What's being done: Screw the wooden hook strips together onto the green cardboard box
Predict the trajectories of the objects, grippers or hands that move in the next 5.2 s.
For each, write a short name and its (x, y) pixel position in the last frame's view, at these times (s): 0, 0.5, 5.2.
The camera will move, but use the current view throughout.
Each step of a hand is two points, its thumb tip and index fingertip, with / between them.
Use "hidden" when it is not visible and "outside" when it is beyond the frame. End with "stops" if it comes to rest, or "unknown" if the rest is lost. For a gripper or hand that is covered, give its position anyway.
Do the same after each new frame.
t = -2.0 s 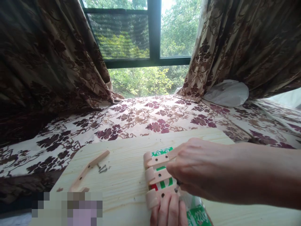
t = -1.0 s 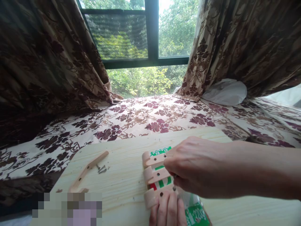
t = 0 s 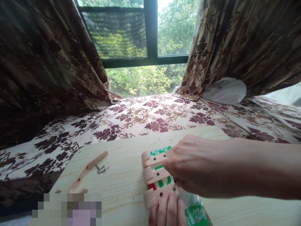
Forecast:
green cardboard box with wooden hook strips: (170, 185) (170, 186) (173, 194)
left hand: (173, 209)/(181, 201) (173, 210)/(181, 202) outside/(183, 203)

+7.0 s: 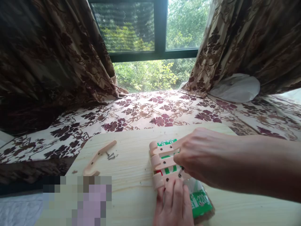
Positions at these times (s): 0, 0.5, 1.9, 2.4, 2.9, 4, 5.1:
screwdriver with black and red handle: (182, 169) (181, 168) (177, 162) (182, 166) (183, 162) (186, 162) (186, 157)
left hand: outside/(187, 189) (180, 199)/(188, 187) unknown
right hand: (195, 166)/(203, 173) (191, 165)/(194, 173) (167, 160)/(178, 164) (173, 166)/(185, 169) (175, 163)/(186, 166) (178, 165)/(189, 167) (179, 157)/(189, 161)

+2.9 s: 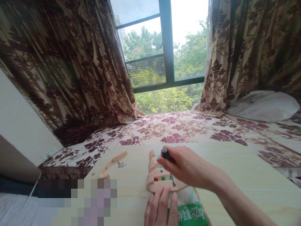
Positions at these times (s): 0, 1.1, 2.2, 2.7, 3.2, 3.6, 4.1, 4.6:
screwdriver with black and red handle: (168, 161) (171, 161) (173, 158) (172, 159) (172, 158) (171, 160) stops
left hand: (165, 205)/(175, 195) (166, 208)/(175, 192) outside/(177, 186) (165, 214)/(178, 199) (175, 215)/(180, 195) (175, 208)/(180, 195) unknown
right hand: (161, 160)/(171, 164) (163, 162)/(174, 166) (166, 157)/(176, 163) (165, 160)/(177, 165) (166, 159)/(177, 164) (165, 162)/(169, 160) (167, 166)/(173, 168) (165, 162)/(167, 159)

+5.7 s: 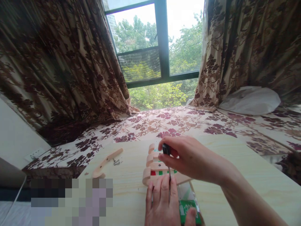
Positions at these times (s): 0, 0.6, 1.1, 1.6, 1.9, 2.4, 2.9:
right hand: (162, 156)/(167, 158) (161, 155)/(173, 158) (162, 153)/(172, 155) (161, 159)/(168, 159) (160, 154)/(173, 157) (161, 150)/(169, 151) (162, 156)/(169, 156)

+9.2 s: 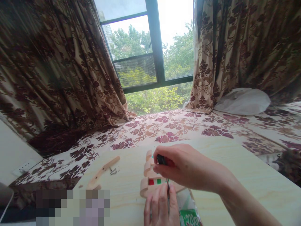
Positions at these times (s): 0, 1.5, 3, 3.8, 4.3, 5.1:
left hand: (163, 197)/(172, 186) (164, 206)/(171, 187) outside/(175, 189) (184, 215)/(172, 186) (185, 215)/(173, 186) (192, 225)/(172, 187)
right hand: (157, 166)/(163, 167) (158, 163)/(166, 164) (159, 166)/(168, 167) (163, 161)/(168, 164) (162, 162)/(167, 165) (161, 163)/(167, 165)

